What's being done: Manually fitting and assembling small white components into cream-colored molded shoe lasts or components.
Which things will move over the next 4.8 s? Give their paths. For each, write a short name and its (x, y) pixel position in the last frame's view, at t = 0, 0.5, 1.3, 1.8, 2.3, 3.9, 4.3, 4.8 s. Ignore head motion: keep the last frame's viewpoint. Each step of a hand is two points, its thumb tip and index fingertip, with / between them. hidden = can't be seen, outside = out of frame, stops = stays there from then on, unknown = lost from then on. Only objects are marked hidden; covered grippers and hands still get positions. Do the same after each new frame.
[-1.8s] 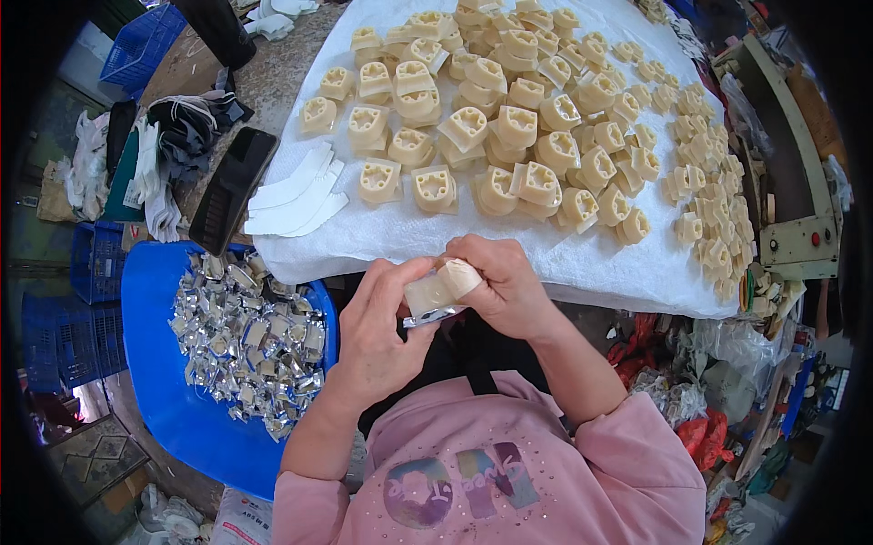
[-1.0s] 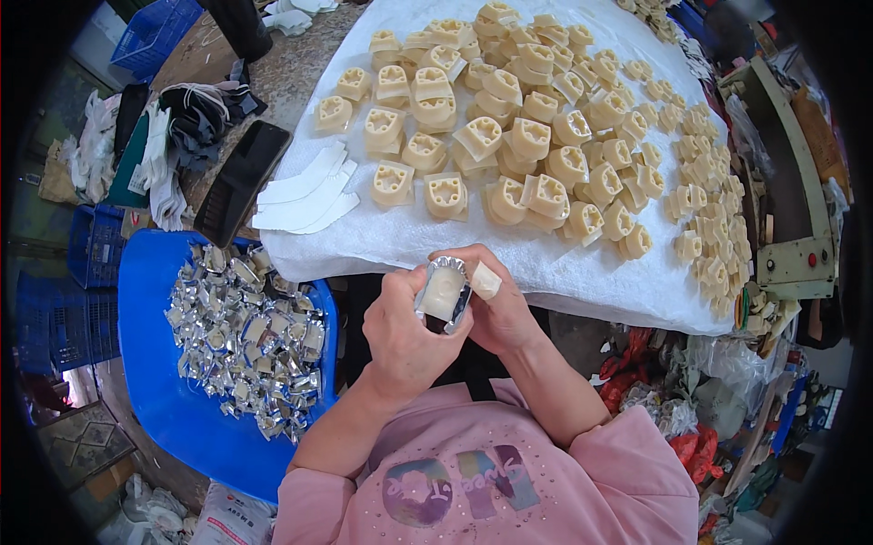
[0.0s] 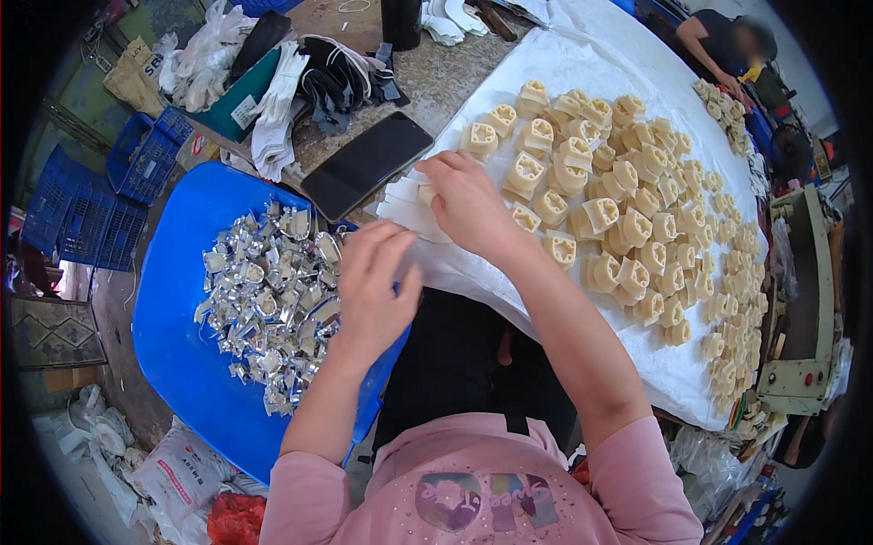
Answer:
curved white-backed silver strip: hidden hidden hidden hidden (508, 162) (493, 259) (516, 255) (529, 267)
left hand: (403, 267)/(404, 235) (411, 255)/(427, 234) (419, 247)/(426, 236) (418, 252)/(426, 222) (414, 250)/(423, 222) (472, 252)/(496, 234) (504, 249)/(524, 229) (531, 268)/(543, 246)
right hand: (439, 200)/(424, 172) (447, 208)/(428, 196) (484, 207)/(463, 182) (442, 207)/(420, 184) (537, 173)/(542, 148) (562, 257)/(561, 237) (549, 278)/(548, 270) (542, 295)/(538, 278)

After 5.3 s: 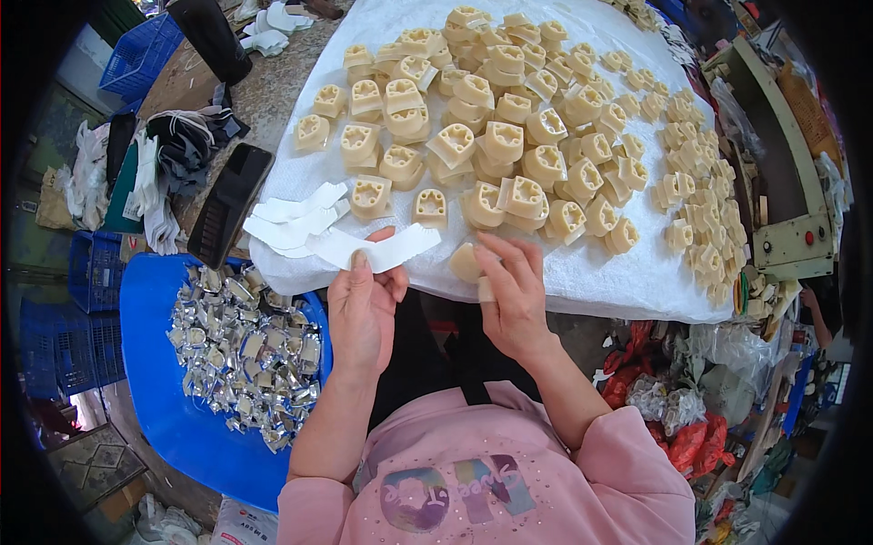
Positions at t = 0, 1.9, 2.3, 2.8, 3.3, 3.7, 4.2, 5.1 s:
cream molded heel block: (467, 262) (418, 297) (423, 297) (396, 297) (368, 297) (424, 326) (425, 304) (428, 312)
curved white-backed silver strip: (375, 253) (396, 304) (410, 300) (404, 282) (397, 264) (442, 304) (433, 299) (420, 301)
left hand: (356, 251)/(388, 230) (393, 309)/(399, 291) (411, 316)/(402, 295) (436, 324)/(422, 320) (373, 315)/(370, 313) (415, 341)/(417, 338) (413, 321)/(415, 318) (420, 309)/(414, 297)
right hand: (480, 282)/(472, 250) (449, 317)/(438, 307) (451, 311)/(436, 299) (455, 336)/(432, 332) (435, 335)/(435, 305) (474, 303)/(451, 295) (446, 311)/(432, 297) (432, 301)/(425, 286)

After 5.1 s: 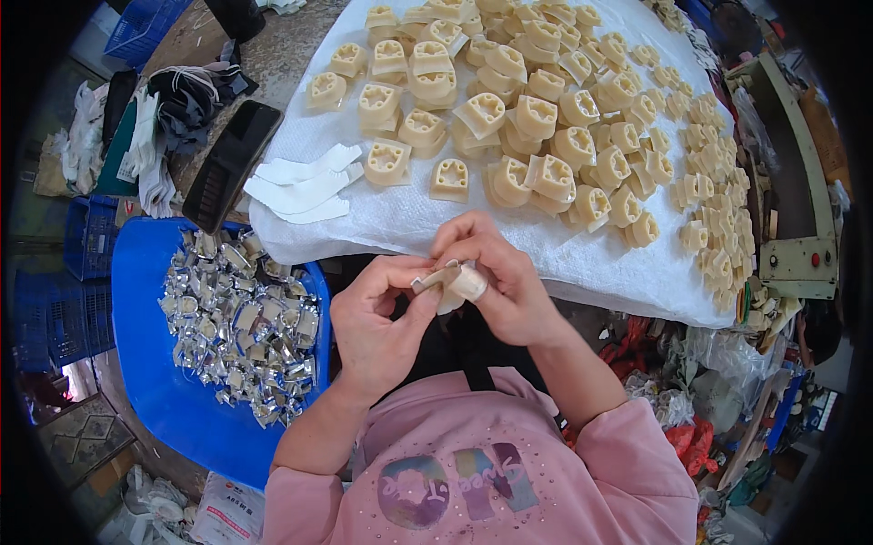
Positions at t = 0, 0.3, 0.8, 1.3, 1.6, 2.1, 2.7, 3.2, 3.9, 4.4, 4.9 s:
cream molded heel block: (445, 290) (446, 289) (447, 285) (429, 296) (449, 314) (421, 282) (418, 270) (426, 290) (431, 278) (421, 272) (207, 309)
curved white-backed silver strip: (434, 278) (435, 274) (440, 288) (421, 271) (447, 302) (410, 261) (415, 264) (418, 304) (436, 296) (428, 289) (212, 314)
left hand: (433, 286)/(427, 273) (438, 288)/(431, 274) (442, 307)/(437, 301) (419, 293)/(424, 233) (421, 302)/(420, 226) (400, 272)/(402, 221) (427, 297)/(377, 210) (421, 305)/(418, 252) (459, 282)/(417, 257) (439, 269)/(400, 253) (224, 308)/(193, 298)
right hand: (447, 279)/(440, 262) (448, 278)/(449, 268) (459, 286)/(445, 248) (434, 316)/(432, 262) (442, 273)/(422, 275) (432, 294)/(406, 254) (428, 276)/(432, 241) (445, 252)/(436, 267) (445, 254)/(422, 243) (433, 254)/(417, 241) (370, 198)/(341, 179)

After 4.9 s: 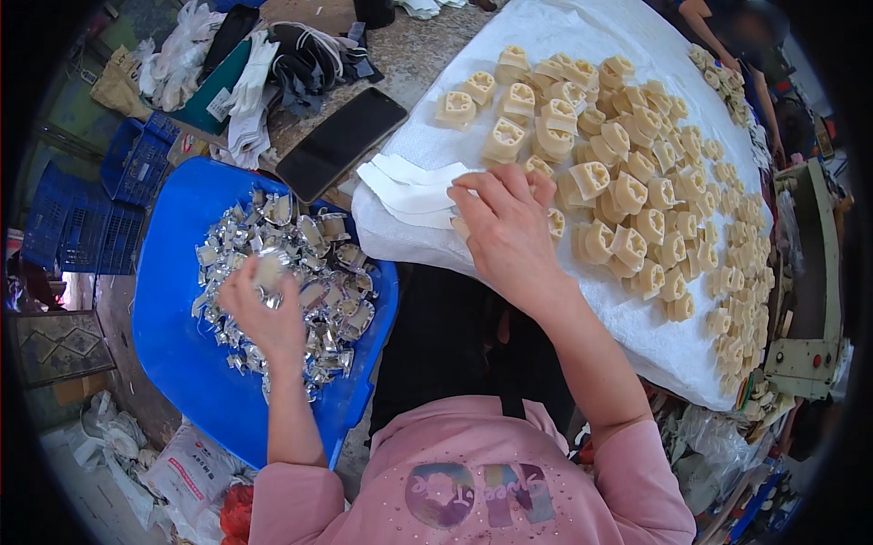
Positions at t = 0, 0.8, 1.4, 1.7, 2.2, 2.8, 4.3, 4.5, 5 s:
cream molded heel block: (552, 223) (552, 223) (552, 223) (552, 223) (552, 223) hidden (541, 310) (529, 300) (519, 296)
curved white-backed silver strip: hidden (423, 169) (480, 228) (455, 238) (479, 274) (445, 246) (490, 290) (492, 289) (490, 297)
left hand: (287, 277)/(258, 257) (438, 240)/(446, 215) (488, 265)/(478, 218) (474, 255)/(446, 202) (458, 252)/(474, 232) (406, 233)/(442, 217) (489, 303)/(509, 281) (488, 298)/(503, 278) (488, 302)/(496, 284)
right hand: (479, 221)/(460, 196) (469, 163)/(460, 150) (550, 254)/(544, 228) (521, 277)/(516, 256) (526, 291)/(517, 267) (552, 245)/(548, 220) (539, 308)/(558, 297) (531, 298)/(546, 285) (530, 323)/(531, 306)

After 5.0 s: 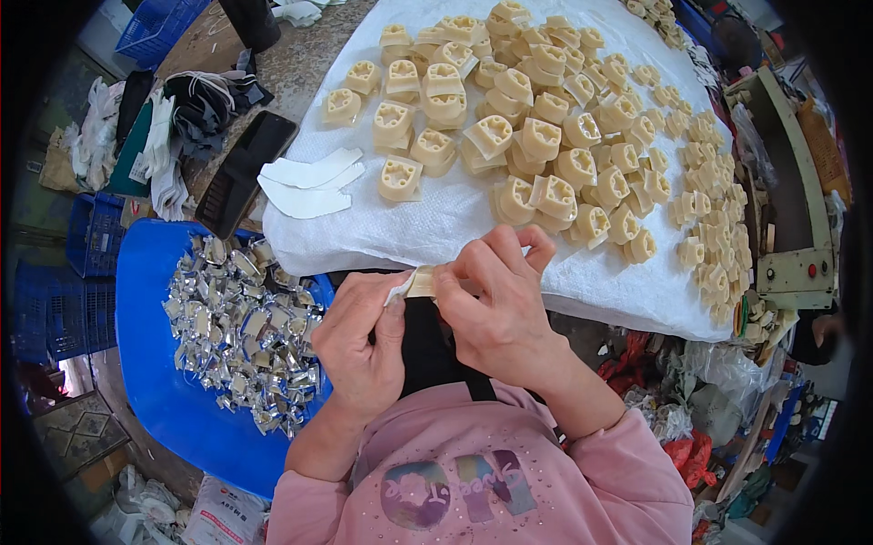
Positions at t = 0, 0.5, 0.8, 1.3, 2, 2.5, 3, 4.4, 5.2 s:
cream molded heel block: (423, 282) (429, 286) (432, 306) (413, 289) (440, 310) (439, 287) (443, 306) (449, 285) (445, 314)
curved white-backed silver strip: (400, 289) (422, 294) (426, 304) (408, 320) (457, 288) (439, 280) (444, 291) (426, 290) hidden
left hand: (398, 295)/(403, 274) (411, 296)/(412, 270) (438, 299)/(424, 292) (417, 306)/(414, 301) (433, 323)/(435, 321) (431, 307)/(438, 305) (438, 313)/(429, 324) (414, 301)/(418, 233) (427, 313)/(423, 241)
right hand: (454, 306)/(443, 289) (459, 299)/(444, 286) (464, 315)/(443, 302) (431, 315)/(427, 284) (494, 284)/(467, 276) (467, 292)/(446, 280) (449, 316)/(433, 260) (453, 300)/(456, 245) (429, 294)/(415, 292)

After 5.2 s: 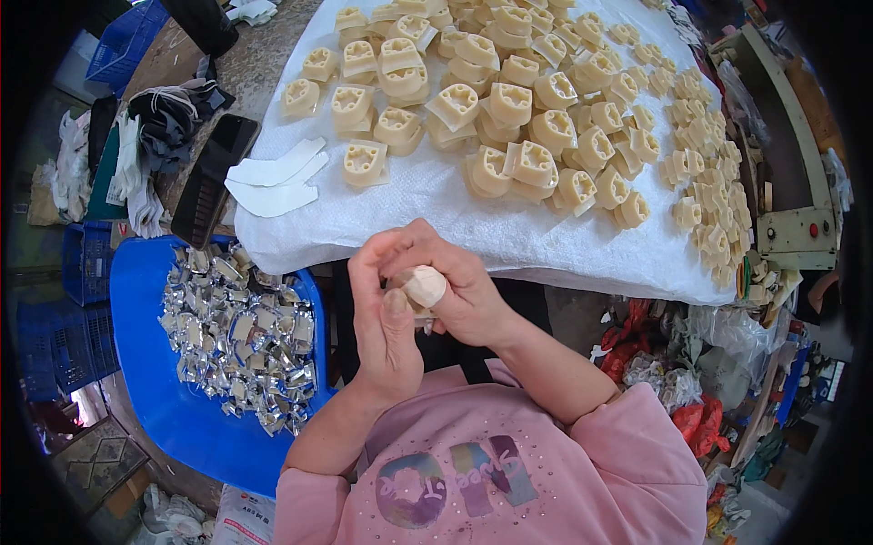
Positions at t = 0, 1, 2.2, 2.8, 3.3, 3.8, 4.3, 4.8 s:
cream molded heel block: (416, 302) (399, 266) (413, 276) (394, 271) (199, 324) hidden hidden hidden
curved white-backed silver strip: hidden (394, 258) (422, 294) (403, 289) (205, 329) hidden hidden hidden
curved white-backed silver strip: hidden hidden hidden (272, 169) (272, 169) (248, 176) (274, 90) (327, 229)
left hand: (395, 304)/(391, 226) (396, 304)/(354, 208) (441, 284)/(394, 256) (415, 272)/(366, 256) (216, 321)/(182, 313) (273, 233)/(267, 213) (292, 212)/(281, 202) (328, 253)/(358, 234)
right hand: (401, 282)/(388, 280) (412, 261)/(414, 235) (424, 250)/(402, 248) (412, 243)/(390, 235) (343, 218)/(324, 202) (288, 177)/(284, 171) (304, 101)/(300, 95) (356, 264)/(352, 249)

